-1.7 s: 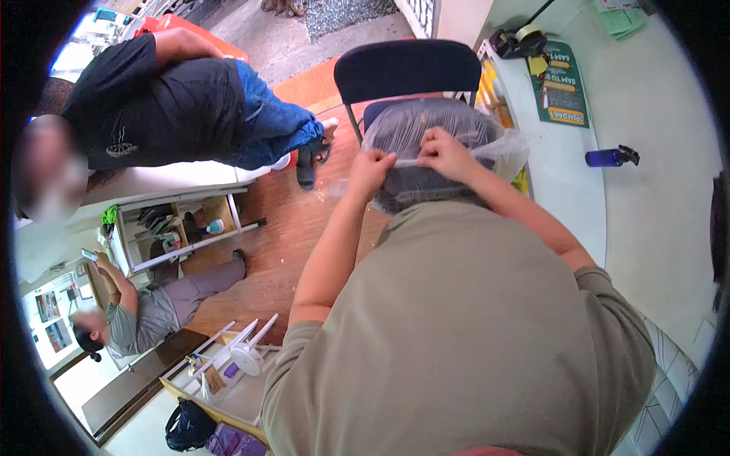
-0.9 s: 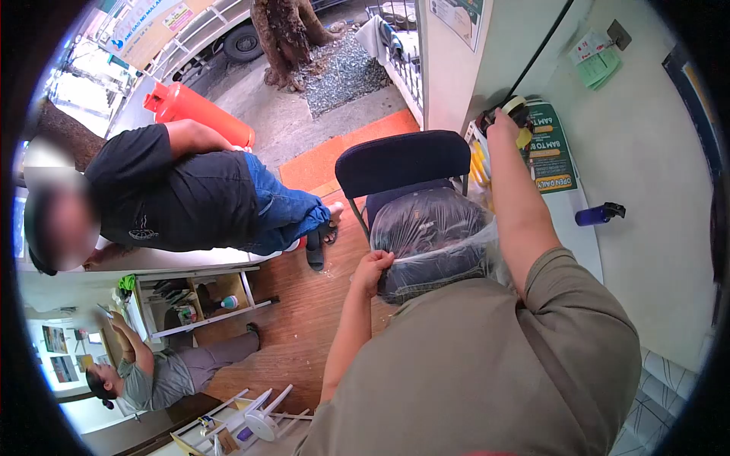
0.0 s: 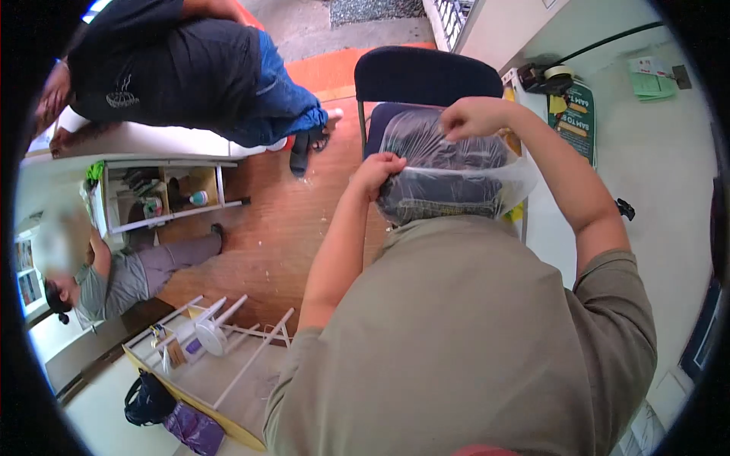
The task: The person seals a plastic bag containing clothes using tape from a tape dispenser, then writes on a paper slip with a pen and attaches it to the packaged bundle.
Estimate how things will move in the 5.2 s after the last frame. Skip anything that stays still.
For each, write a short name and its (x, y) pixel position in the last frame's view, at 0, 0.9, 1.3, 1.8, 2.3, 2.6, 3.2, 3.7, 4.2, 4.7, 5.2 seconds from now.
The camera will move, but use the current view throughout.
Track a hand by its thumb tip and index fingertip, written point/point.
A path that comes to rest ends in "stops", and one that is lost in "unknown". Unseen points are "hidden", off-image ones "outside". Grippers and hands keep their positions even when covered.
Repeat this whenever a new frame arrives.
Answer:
left hand: (405, 161)/(400, 168) (408, 161)/(403, 168) (380, 148)/(367, 138) (399, 178)/(392, 171) (388, 169)/(391, 176) (389, 167)/(393, 174) stops
right hand: (450, 142)/(454, 137) (420, 156)/(434, 125) (397, 171)/(404, 165) (400, 161)/(408, 169) (496, 89)/(493, 89) (541, 63)/(540, 68) (495, 96)/(500, 96) (401, 193)/(406, 189) (409, 166)/(414, 153) (405, 214)/(407, 202) (413, 183)/(404, 153)

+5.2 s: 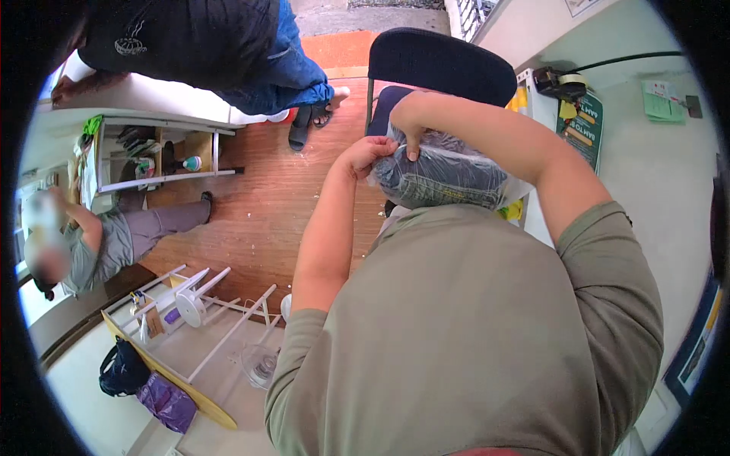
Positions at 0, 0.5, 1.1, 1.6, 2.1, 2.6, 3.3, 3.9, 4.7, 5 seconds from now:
clear plastic bag of dark clothes: (445, 155) (443, 158) (456, 150) (451, 175) (426, 222) (448, 232) (569, 245) (560, 229) (611, 245) (601, 289)
blue spray bottle: (601, 216) (601, 216) (601, 216) (601, 216) (601, 216) (601, 216) (601, 216) (622, 200) (618, 155) (618, 155)
left hand: (396, 145)/(398, 147) (399, 144)/(399, 149) (383, 121)/(379, 125) (461, 120)/(462, 109) (443, 125)/(434, 144) (463, 126)/(454, 149) (598, 160)/(571, 159) (479, 128)/(472, 132) unknown
right hand: (420, 162)/(413, 132) (411, 141)/(418, 83) (405, 199)/(402, 153) (468, 232)/(461, 230) (433, 301)/(428, 286) (468, 335)/(462, 315) (564, 320)/(560, 317) (634, 196)/(637, 193) (634, 273)/(647, 272) (615, 325)/(615, 330)

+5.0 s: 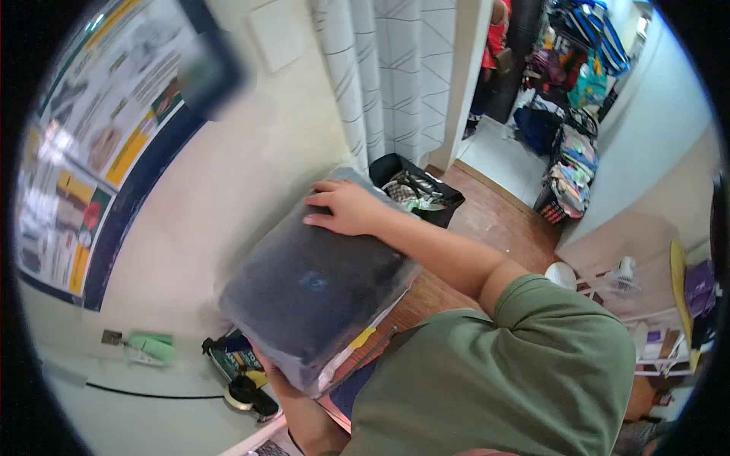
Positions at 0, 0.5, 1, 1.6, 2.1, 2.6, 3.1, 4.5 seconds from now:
clear plastic bag of dark clothes: (319, 285) (380, 271) (369, 293) (342, 304) (332, 293) (338, 308) (345, 327) (299, 350)
right hand: (310, 223)/(309, 204) (374, 234)/(350, 214) (383, 223)/(372, 216) (398, 219)/(382, 215) (410, 203)/(397, 205) (443, 151)/(445, 142) (359, 351)/(356, 340) (322, 380)/(304, 379)

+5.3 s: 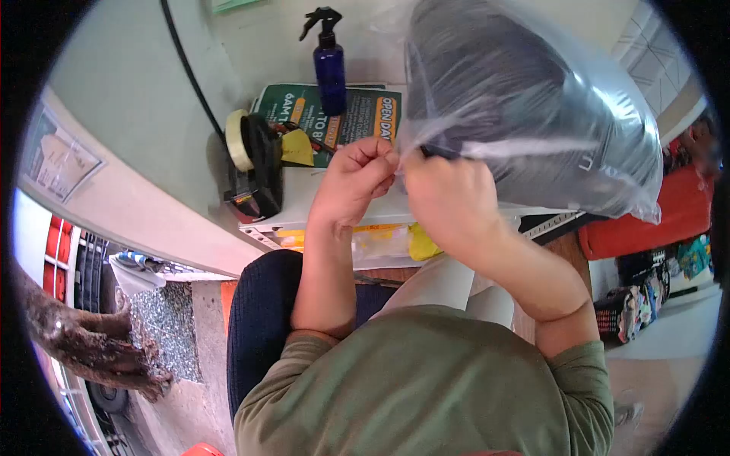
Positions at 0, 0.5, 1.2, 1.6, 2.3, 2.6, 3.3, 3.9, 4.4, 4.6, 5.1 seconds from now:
clear plastic bag of dark clothes: (525, 105) (534, 111) (536, 111) (540, 113) (534, 115) (518, 110) (501, 114) (509, 106) (504, 111) (503, 109) (496, 110)
left hand: (395, 154)/(394, 161) (405, 166)/(402, 159) (410, 141)/(392, 147) (407, 147)/(385, 123) (421, 154)/(417, 157) (429, 171)/(422, 158) (432, 169)/(415, 157) (428, 167)/(420, 159) (422, 163)/(417, 159) (426, 165)/(420, 160) (430, 161)/(413, 155)
right hand: (423, 185)/(423, 176) (456, 180)/(441, 137) (424, 141)/(426, 135) (424, 148)/(422, 139) (598, 216)/(612, 206) (427, 225)/(421, 204) (234, 174)/(242, 176) (372, 178)/(384, 176) (425, 141)/(453, 161) (438, 152)/(468, 177) (264, 169)/(281, 166)

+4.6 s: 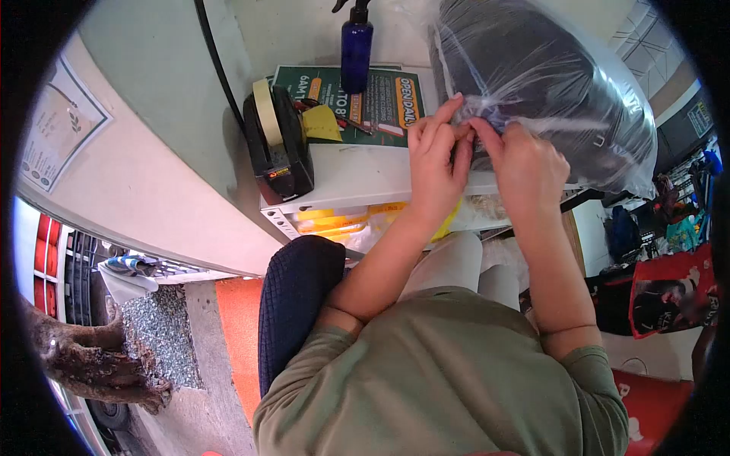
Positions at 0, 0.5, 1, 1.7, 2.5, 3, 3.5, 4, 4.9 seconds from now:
clear plastic bag of dark clothes: (542, 91) (533, 92) (526, 92) (536, 89) (552, 107) (555, 109) (557, 110) (552, 102) (631, 152)
left hand: (468, 139)/(465, 134) (469, 136)/(455, 129) (468, 140)/(456, 134) (462, 157)/(417, 131) (449, 158)/(429, 116) unknown
right hand: (485, 126)/(510, 151) (317, 132)/(330, 132) (266, 157)/(276, 172) (456, 128)/(470, 142) (474, 195)/(476, 188) unknown

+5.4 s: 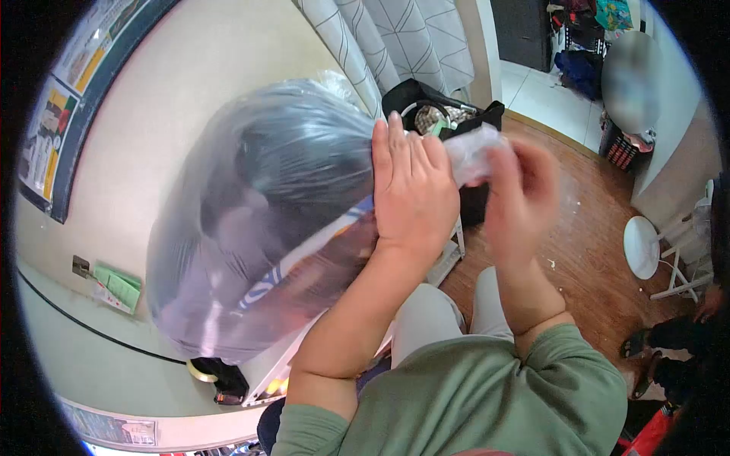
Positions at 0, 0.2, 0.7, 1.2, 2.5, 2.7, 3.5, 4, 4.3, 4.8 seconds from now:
clear plastic bag of dark clothes: (271, 217) (278, 201) (296, 142) (241, 175) (253, 147) (258, 157) (241, 136) (258, 191) (249, 145) (255, 151)
left hand: (434, 158)/(426, 147) (437, 164)/(427, 157) (436, 154)/(419, 156) (435, 148)/(426, 147) (423, 165)/(425, 156) (426, 152)/(424, 152) (382, 110)/(377, 111) (436, 202)/(434, 215) (413, 152)/(399, 138) (417, 163)/(405, 150)
right hand: (495, 155)/(493, 145) (450, 227)/(453, 195) (470, 162)/(452, 142) (457, 145)/(455, 161) (466, 145)/(436, 128) (454, 160)/(423, 149) (432, 128)/(407, 133) (426, 190)/(430, 199) (409, 151)/(398, 147) (398, 156)/(395, 158)

